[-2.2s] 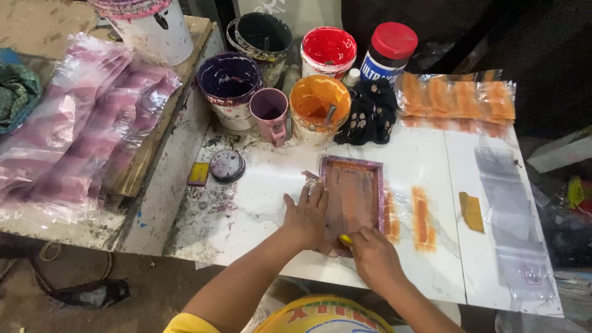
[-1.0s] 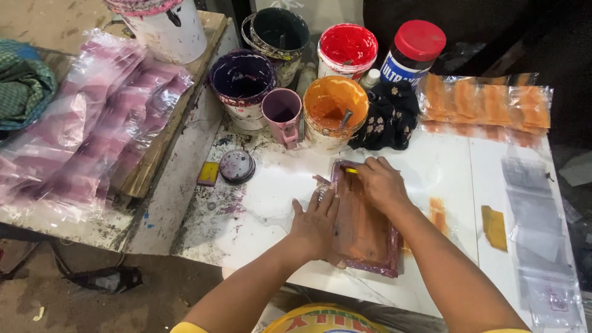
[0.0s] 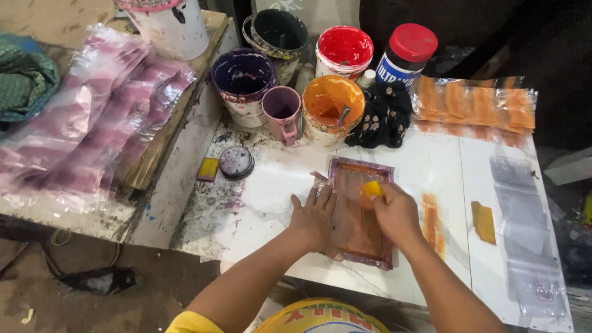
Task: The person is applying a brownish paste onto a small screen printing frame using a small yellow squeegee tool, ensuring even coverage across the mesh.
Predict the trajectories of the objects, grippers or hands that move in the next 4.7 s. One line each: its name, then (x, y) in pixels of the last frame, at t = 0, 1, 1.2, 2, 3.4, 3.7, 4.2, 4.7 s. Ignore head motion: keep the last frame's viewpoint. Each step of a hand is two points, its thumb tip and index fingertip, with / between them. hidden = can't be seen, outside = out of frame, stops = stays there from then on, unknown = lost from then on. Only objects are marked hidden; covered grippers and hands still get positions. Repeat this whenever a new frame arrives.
small yellow squeegee: (372, 190) (363, 187) (364, 218) (365, 191) (350, 246) (354, 206) (360, 184) (345, 165)
right hand: (373, 199)/(373, 191) (368, 191)/(369, 194) (371, 224)/(371, 227) (371, 200)/(371, 194) (356, 252)/(351, 245) (352, 216)/(352, 212) (364, 191)/(365, 187) (351, 168)/(352, 171)

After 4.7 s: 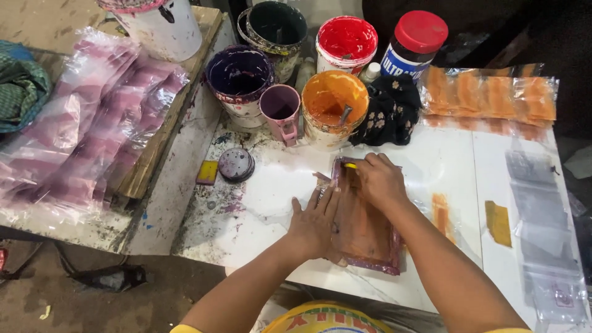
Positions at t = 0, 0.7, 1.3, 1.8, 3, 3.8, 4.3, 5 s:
small yellow squeegee: (351, 166) (348, 251) (367, 190) (364, 169) (373, 178) (359, 165) (355, 224) (373, 194)
right hand: (356, 169)/(358, 171) (352, 252)/(359, 256) (370, 196)/(373, 192) (369, 171)/(370, 173) (377, 184)/(376, 177) (365, 167)/(364, 167) (359, 229)/(364, 232) (369, 203)/(368, 199)

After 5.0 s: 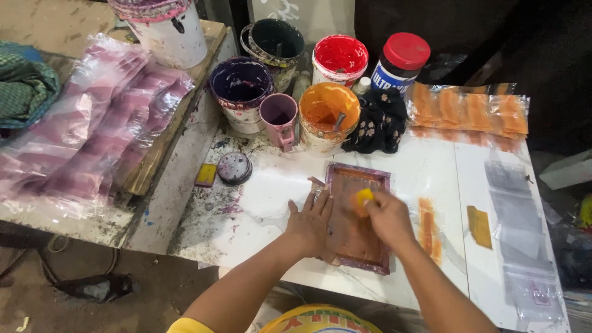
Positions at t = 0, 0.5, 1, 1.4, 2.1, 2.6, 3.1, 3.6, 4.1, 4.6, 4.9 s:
small yellow squeegee: (363, 198) (356, 182) (359, 204) (357, 247) (358, 193) (353, 179) (353, 246) (357, 206) (357, 186) (341, 178) (336, 238)
right hand: (360, 206)/(359, 203) (362, 187)/(360, 187) (361, 204)/(367, 211) (369, 256)/(360, 248) (361, 200)/(362, 198) (357, 181)/(360, 183) (363, 252)/(355, 243) (355, 219)/(354, 215) (362, 192)/(362, 189) (346, 180)/(346, 181) (339, 243)/(345, 244)

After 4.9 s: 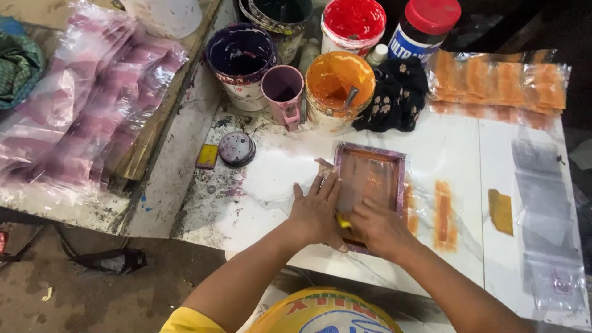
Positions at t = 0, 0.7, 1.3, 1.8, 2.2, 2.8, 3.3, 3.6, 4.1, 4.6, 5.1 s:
small yellow squeegee: (344, 222) (373, 173) (366, 154) (362, 217) (360, 213) (367, 172) (369, 160) (365, 204) (357, 229) (367, 174) (360, 162)
right hand: (347, 228)/(354, 228) (374, 184)/(376, 178) (373, 156)/(372, 156) (370, 225)/(373, 229) (360, 222)/(360, 215) (372, 176)/(372, 173) (374, 165)/(373, 163) (372, 211)/(370, 210) (363, 233)/(361, 228) (371, 180)/(370, 177) (365, 165)/(366, 163)

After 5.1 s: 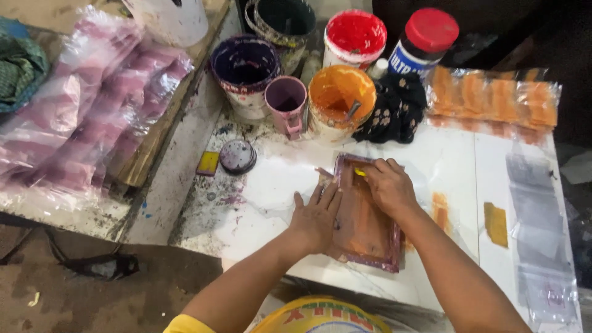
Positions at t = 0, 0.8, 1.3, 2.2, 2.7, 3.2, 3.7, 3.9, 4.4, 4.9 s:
small yellow squeegee: (360, 172) (363, 218) (366, 180) (367, 237) (362, 204) (365, 167) (357, 230) (353, 243) (369, 202) (364, 169)
right hand: (364, 175)/(365, 173) (362, 225)/(361, 218) (373, 186)/(373, 186) (380, 245)/(369, 236) (363, 214)/(364, 206) (371, 172)/(370, 170) (373, 237)/(360, 231) (364, 249)/(362, 249) (376, 204)/(372, 200) (370, 175)/(369, 173)

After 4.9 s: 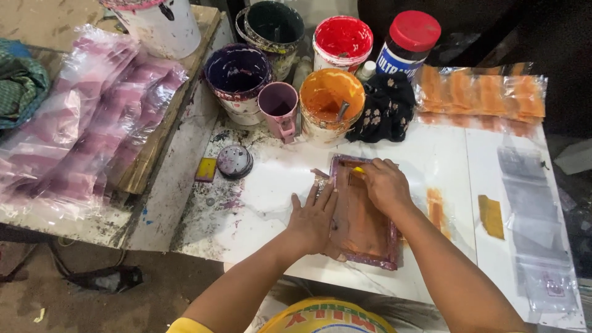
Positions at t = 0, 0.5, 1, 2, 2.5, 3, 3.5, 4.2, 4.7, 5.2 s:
small yellow squeegee: (359, 169) (348, 249) (368, 170) (362, 188) (356, 241) (356, 253) (364, 251) stops
clear plastic strip with orange stripes: (429, 213) (429, 213) (429, 213) (429, 213) (429, 213) (429, 213) (441, 207) (433, 211) stops
left hand: (342, 258)/(334, 195) (342, 261)/(334, 196) (340, 257)/(335, 193) (339, 257)/(333, 194) (338, 256)/(333, 195) (345, 259)/(334, 189) (311, 209)/(304, 195) (328, 210)/(315, 213) (324, 209)/(314, 214) (328, 210)/(319, 201)
right hand: (365, 174)/(364, 173) (355, 247)/(359, 253) (377, 175)/(382, 177) (369, 191)/(371, 191) (363, 247)/(365, 248) (363, 265)/(357, 246) (460, 242)/(461, 232) (451, 224)/(452, 224) stops

